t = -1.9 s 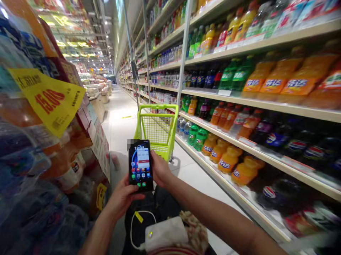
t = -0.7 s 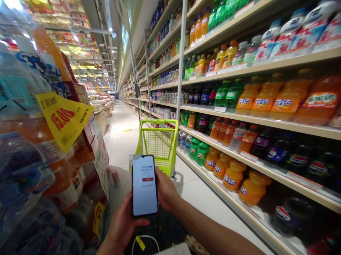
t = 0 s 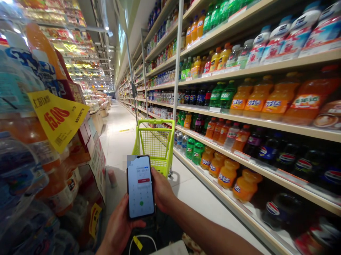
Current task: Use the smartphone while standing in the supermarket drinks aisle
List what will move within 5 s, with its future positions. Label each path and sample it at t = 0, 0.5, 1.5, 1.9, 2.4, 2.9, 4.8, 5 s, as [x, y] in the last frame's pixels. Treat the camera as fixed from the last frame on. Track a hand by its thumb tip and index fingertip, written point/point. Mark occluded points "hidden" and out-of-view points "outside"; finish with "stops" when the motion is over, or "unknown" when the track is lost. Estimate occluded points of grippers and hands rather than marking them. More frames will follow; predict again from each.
left hand: [134, 188]/[138, 183] [134, 188]/[137, 184] [129, 185]/[135, 180] [128, 183]/[134, 179] [128, 183]/[134, 180] [129, 185]/[135, 181] [131, 188]/[138, 184] [132, 189]/[138, 185]
right hand: [151, 160]/[145, 167] [151, 160]/[146, 165] [141, 204]/[138, 182] [136, 206]/[138, 180] [137, 205]/[140, 175] [140, 199]/[142, 171] [151, 166]/[145, 169] unknown

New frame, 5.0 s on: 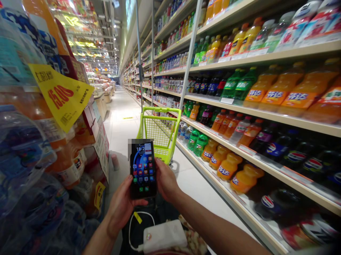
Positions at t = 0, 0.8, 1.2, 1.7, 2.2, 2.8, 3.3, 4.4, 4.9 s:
black smartphone: [143, 169] [143, 170] [143, 169] [141, 170] [139, 170] [139, 171] [139, 171] [131, 155] [128, 156]
left hand: [135, 171]/[142, 168] [137, 172]/[140, 170] [145, 176]/[143, 166] [140, 176]/[139, 169] [134, 171]/[137, 168] [131, 170]/[137, 169] [132, 171]/[136, 170] [126, 153]/[130, 154] [124, 152]/[127, 155]

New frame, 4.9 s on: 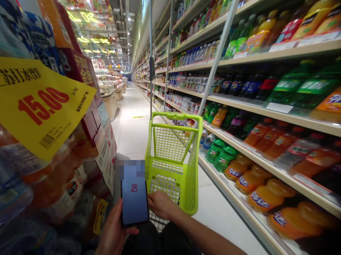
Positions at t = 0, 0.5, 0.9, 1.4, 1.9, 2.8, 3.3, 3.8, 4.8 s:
black smartphone: [134, 195] [133, 203] [140, 208] [142, 212] [142, 213] [142, 213] [142, 212] [141, 212] [139, 212]
left hand: [128, 191]/[133, 189] [124, 198]/[131, 196] [129, 204]/[136, 204] [132, 208]/[139, 206] [132, 208]/[139, 207] stops

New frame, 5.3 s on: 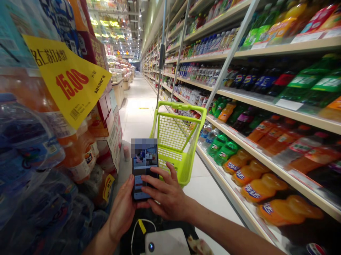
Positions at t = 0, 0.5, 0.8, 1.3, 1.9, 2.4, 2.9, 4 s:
right hand: [150, 191]/[144, 183] [155, 194]/[148, 186] [149, 192]/[143, 184] [149, 193]/[144, 186] [150, 193]/[145, 186] [154, 192]/[149, 186] [167, 174]/[160, 166] [159, 149]/[156, 154]

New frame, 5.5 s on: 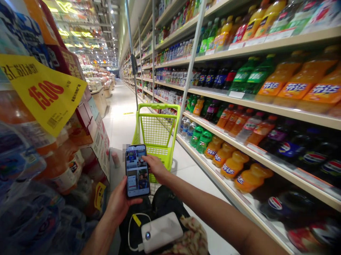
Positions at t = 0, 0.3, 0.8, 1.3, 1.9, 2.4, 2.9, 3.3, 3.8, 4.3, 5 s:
right hand: [141, 151]/[140, 155] [142, 153]/[141, 158] [145, 167]/[139, 165] [144, 173]/[139, 169] [146, 172]/[139, 167] [139, 167]/[137, 165] [141, 163]/[137, 164] [139, 163]/[137, 162] [139, 179]/[131, 170] [137, 174]/[131, 166] [141, 184]/[133, 176]

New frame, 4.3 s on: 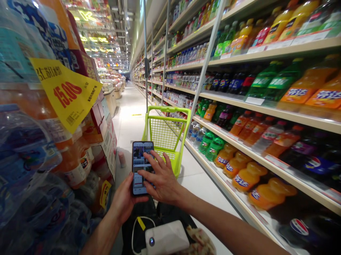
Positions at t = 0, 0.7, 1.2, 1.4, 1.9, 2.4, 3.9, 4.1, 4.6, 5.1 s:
right hand: [145, 176]/[139, 167] [149, 186]/[142, 177] [150, 187]/[143, 178] [149, 185]/[142, 176] [148, 184]/[140, 176] [152, 179]/[144, 171] [147, 178]/[139, 170] [147, 177]/[139, 170] [152, 181]/[144, 173] [147, 186]/[139, 177]

